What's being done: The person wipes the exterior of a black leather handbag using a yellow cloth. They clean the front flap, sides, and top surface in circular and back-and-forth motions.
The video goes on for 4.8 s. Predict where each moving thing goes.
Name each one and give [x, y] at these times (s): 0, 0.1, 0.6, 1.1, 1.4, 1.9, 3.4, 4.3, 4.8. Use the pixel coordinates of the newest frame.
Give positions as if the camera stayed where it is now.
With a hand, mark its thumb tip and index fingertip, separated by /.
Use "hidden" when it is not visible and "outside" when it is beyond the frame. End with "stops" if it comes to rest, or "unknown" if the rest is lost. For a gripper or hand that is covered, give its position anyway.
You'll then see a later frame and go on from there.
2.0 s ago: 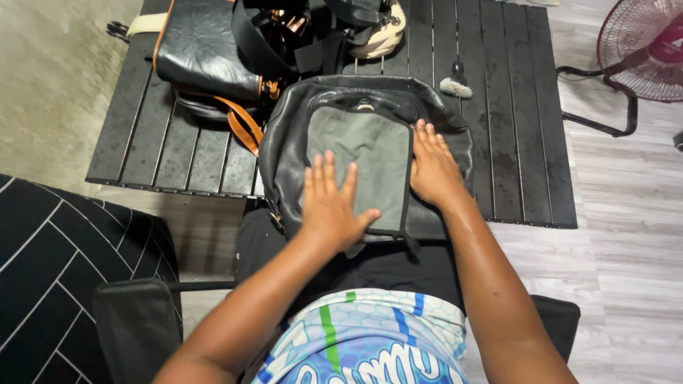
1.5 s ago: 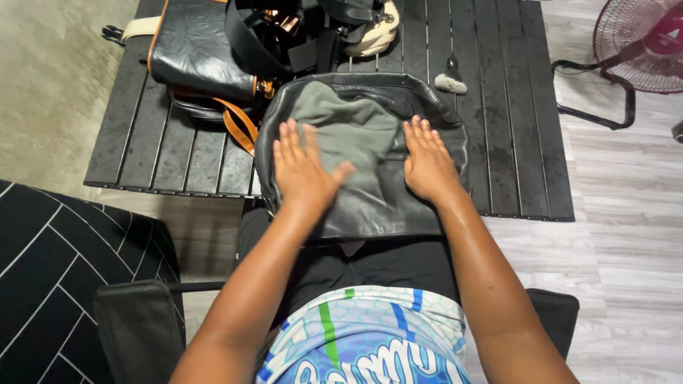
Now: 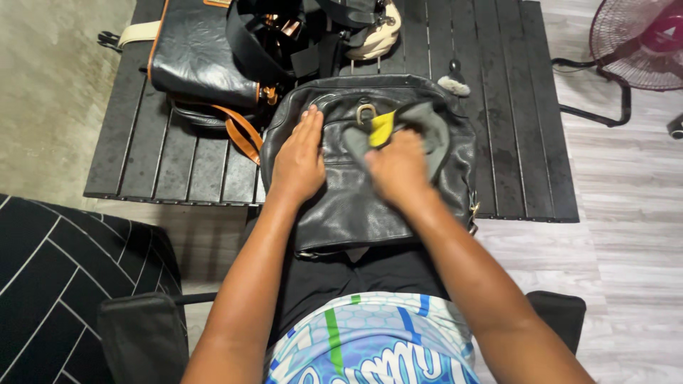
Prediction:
yellow and grey cloth: [403, 139] [376, 147] [409, 118] [367, 103] [357, 94] [324, 114] [321, 131] [417, 106] [425, 121]
left hand: [317, 150]/[318, 113] [311, 152]/[318, 111] [337, 157]/[315, 106] [332, 165]/[296, 102] [301, 151]/[299, 110] [264, 143]/[264, 122] [273, 145]/[264, 107] [387, 160]/[374, 124] [386, 162]/[374, 124]
right hand: [366, 154]/[385, 147] [353, 180]/[362, 169] [374, 126]/[396, 128] [348, 129]/[359, 95] [329, 124]/[332, 97] [304, 147]/[298, 123] [304, 167]/[310, 156] [395, 126]/[419, 79] [397, 142]/[429, 106]

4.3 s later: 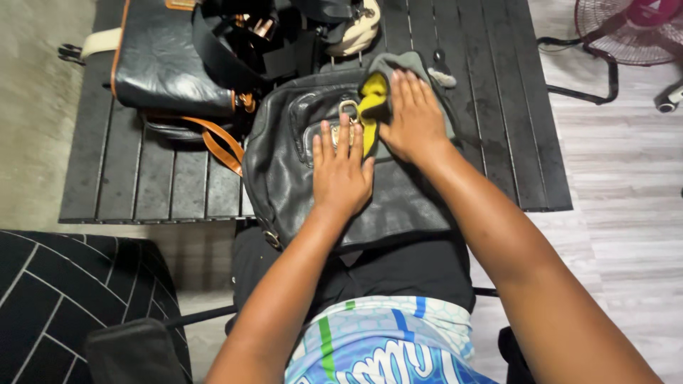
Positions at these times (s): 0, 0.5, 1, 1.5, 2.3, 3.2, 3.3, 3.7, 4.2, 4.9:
black leather handbag with gold buckle: [352, 158] [352, 157] [363, 161] [360, 160] [360, 161] [365, 163] [363, 165] [366, 165] [368, 167] [366, 172]
yellow and grey cloth: [400, 101] [409, 115] [397, 121] [378, 118] [394, 152] [363, 164] [404, 115] [358, 103] [381, 93] [434, 170]
left hand: [372, 160]/[356, 124] [372, 162]/[356, 124] [373, 178]/[339, 118] [373, 175]/[329, 121] [350, 166]/[329, 126] [328, 148]/[324, 115] [329, 148]/[322, 116] [331, 148]/[318, 113] [335, 150]/[315, 112] [346, 99]/[349, 75]
right hand: [379, 123]/[400, 73] [382, 139]/[412, 99] [382, 156]/[404, 111] [378, 146]/[391, 102] [388, 188]/[405, 156] [356, 203]/[365, 163] [374, 170]/[401, 132] [341, 147]/[364, 103] [357, 121]/[386, 83] [434, 161]/[465, 143]

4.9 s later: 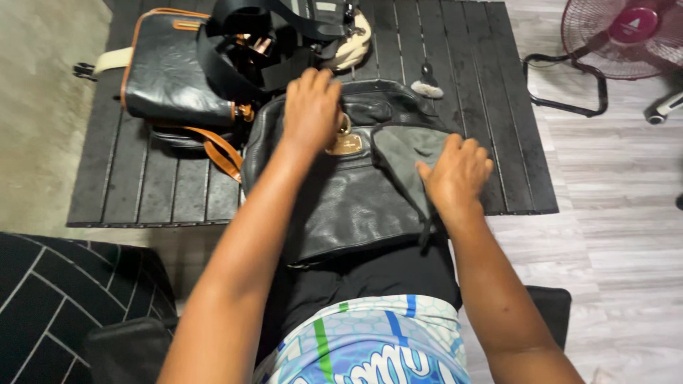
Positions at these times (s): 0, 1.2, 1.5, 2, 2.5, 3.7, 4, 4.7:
black leather handbag with gold buckle: [352, 171] [355, 113] [357, 116] [355, 114] [362, 115] [365, 111] stops
yellow and grey cloth: [416, 169] [346, 121] [326, 107] [433, 140] [428, 164] [438, 156] [431, 162] [382, 184]
left hand: [332, 102]/[334, 80] [370, 174]/[382, 176] [365, 188]/[369, 174] [388, 165]/[387, 145] [374, 168]/[381, 155] [386, 168]/[389, 151] [385, 170]/[382, 162] [324, 132]/[337, 111]

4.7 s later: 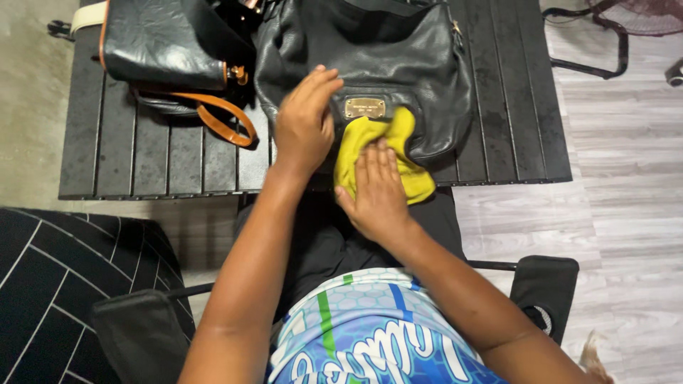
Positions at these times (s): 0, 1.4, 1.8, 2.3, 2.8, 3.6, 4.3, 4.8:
yellow and grey cloth: [381, 160] [352, 166] [342, 167] [416, 134] [415, 132] [404, 131] [422, 77] [407, 111]
left hand: [319, 104]/[332, 81] [271, 126]/[281, 96] [308, 124]/[314, 99] [351, 137]/[335, 107] [347, 136]/[336, 105] [345, 135]/[330, 103] stops
right hand: [350, 177]/[380, 141] [364, 202]/[358, 164] [320, 206]/[324, 175] [386, 119]/[420, 93] [392, 116]/[428, 92] [386, 137]/[406, 109] [398, 85]/[424, 57] [381, 132]/[406, 101]

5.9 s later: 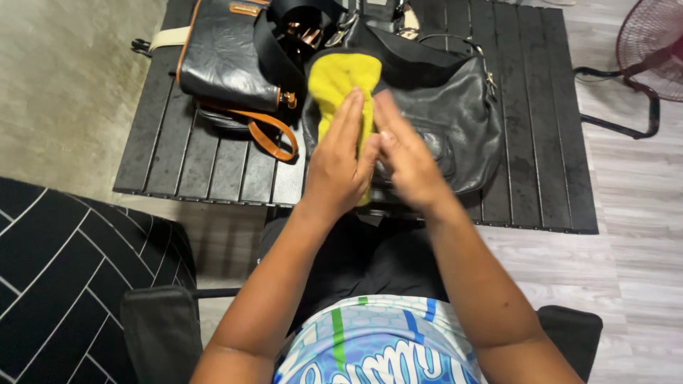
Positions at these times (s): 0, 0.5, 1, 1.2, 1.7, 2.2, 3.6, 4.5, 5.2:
black leather handbag with gold buckle: [403, 115] [398, 116] [397, 117] [399, 114] [394, 115] [395, 115] [401, 110] [442, 64] [406, 130]
yellow and grey cloth: [344, 105] [316, 117] [317, 128] [318, 151] [315, 169] [319, 178] [283, 158] [307, 165] [302, 185]
left hand: [378, 145]/[362, 104] [347, 146]/[332, 113] [347, 144]/[331, 113] [354, 175]/[335, 142] [360, 182]/[338, 150] [367, 181]/[343, 144] [243, 137]/[244, 121] [386, 157]/[364, 80] [369, 201]/[387, 155]
right hand: [385, 137]/[383, 103] [402, 147]/[412, 120] [403, 147]/[412, 120] [403, 146]/[413, 120] [403, 145]/[412, 118] [402, 146]/[412, 120] [302, 134]/[322, 125] outside [514, 100]/[511, 122]

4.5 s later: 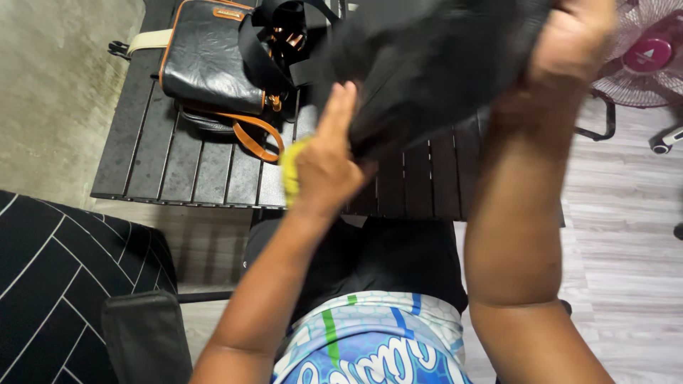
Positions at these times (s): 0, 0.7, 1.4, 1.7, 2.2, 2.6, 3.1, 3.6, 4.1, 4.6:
black leather handbag with gold buckle: [427, 69] [392, 135] [390, 140] [390, 140] [393, 135] [391, 135] [396, 139] stops
yellow and grey cloth: [297, 169] [290, 189] [379, 133] [385, 146] [389, 153] [371, 137] [383, 103] [349, 121] [467, 129] [421, 152]
left hand: [374, 160]/[352, 84] [358, 204]/[374, 158] [359, 116]/[354, 101] [361, 120]/[358, 109] [331, 166]/[326, 134] [320, 168]/[310, 133] [322, 168]/[296, 123] [325, 173]/[293, 123] [324, 167]/[329, 142] [325, 164]/[331, 141]
right hand: outside/[552, 8] [492, 106]/[491, 127] [402, 108]/[390, 122] [421, 101]/[402, 101] [369, 192]/[361, 170] [354, 173]/[345, 148] [335, 145]/[332, 119] [330, 151]/[320, 136] [405, 172]/[402, 163] [404, 176]/[402, 175]

